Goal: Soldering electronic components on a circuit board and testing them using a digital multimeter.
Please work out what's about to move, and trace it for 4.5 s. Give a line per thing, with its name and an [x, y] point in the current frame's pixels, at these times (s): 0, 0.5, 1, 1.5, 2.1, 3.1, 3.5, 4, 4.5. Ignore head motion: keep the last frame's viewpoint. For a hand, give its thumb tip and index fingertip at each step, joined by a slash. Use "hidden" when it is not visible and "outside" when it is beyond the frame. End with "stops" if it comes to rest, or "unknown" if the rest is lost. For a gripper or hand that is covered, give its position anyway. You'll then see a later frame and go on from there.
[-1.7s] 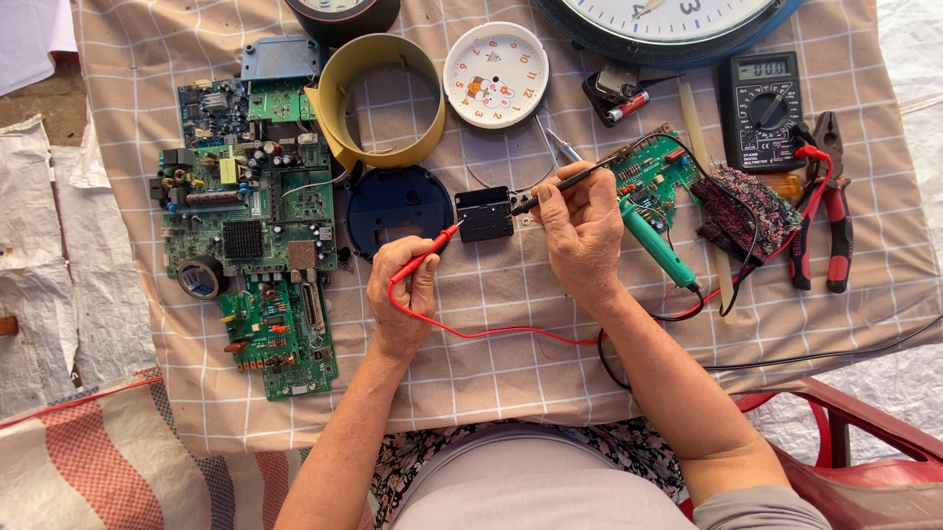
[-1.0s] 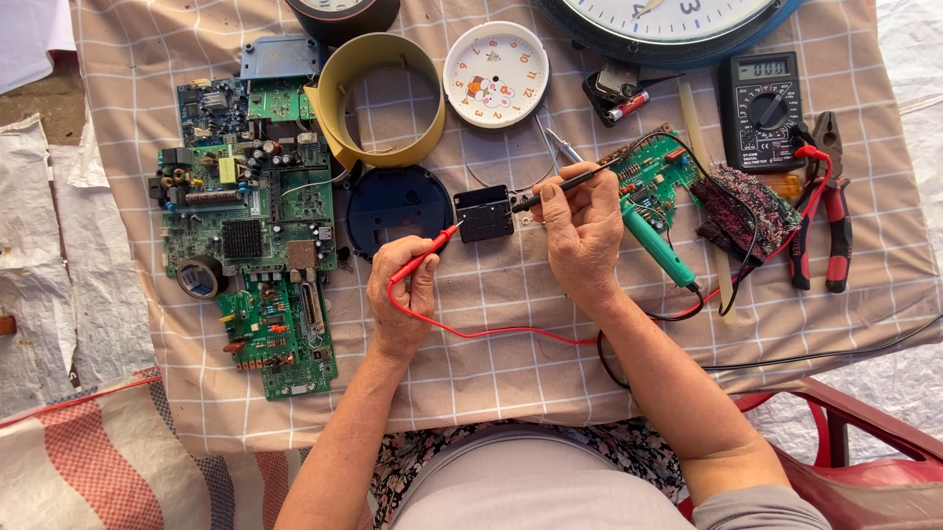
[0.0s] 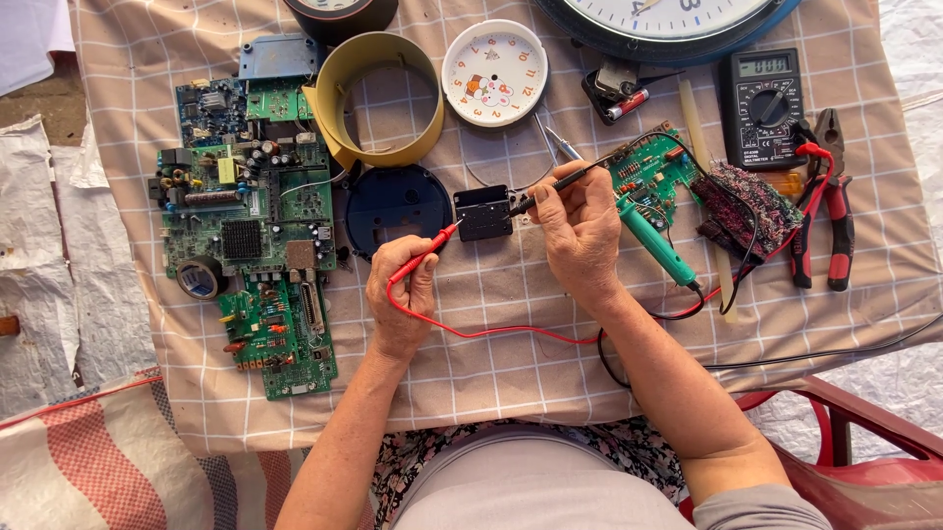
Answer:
red multimeter probe: [427, 250] [428, 250] [428, 250] [431, 250] [435, 263] outside [912, 279] hidden hidden
black multimeter probe: [551, 190] [550, 190] [550, 191] [545, 189] [542, 340] hidden hidden hidden hidden
left hand: [430, 254]/[427, 246] [429, 254]/[427, 246] [431, 253]/[427, 245] [433, 255]/[431, 245] [443, 266]/[441, 251] [560, 363]/[575, 329] [522, 353]/[530, 329] [483, 337]/[485, 322] [482, 334]/[487, 322]
right hand: [539, 185]/[554, 174] [538, 186]/[552, 176] [537, 188]/[552, 175] [536, 188]/[550, 177] [530, 338]/[532, 319] outside [897, 280]/[878, 276] [790, 101]/[799, 113] [758, 102]/[768, 107]

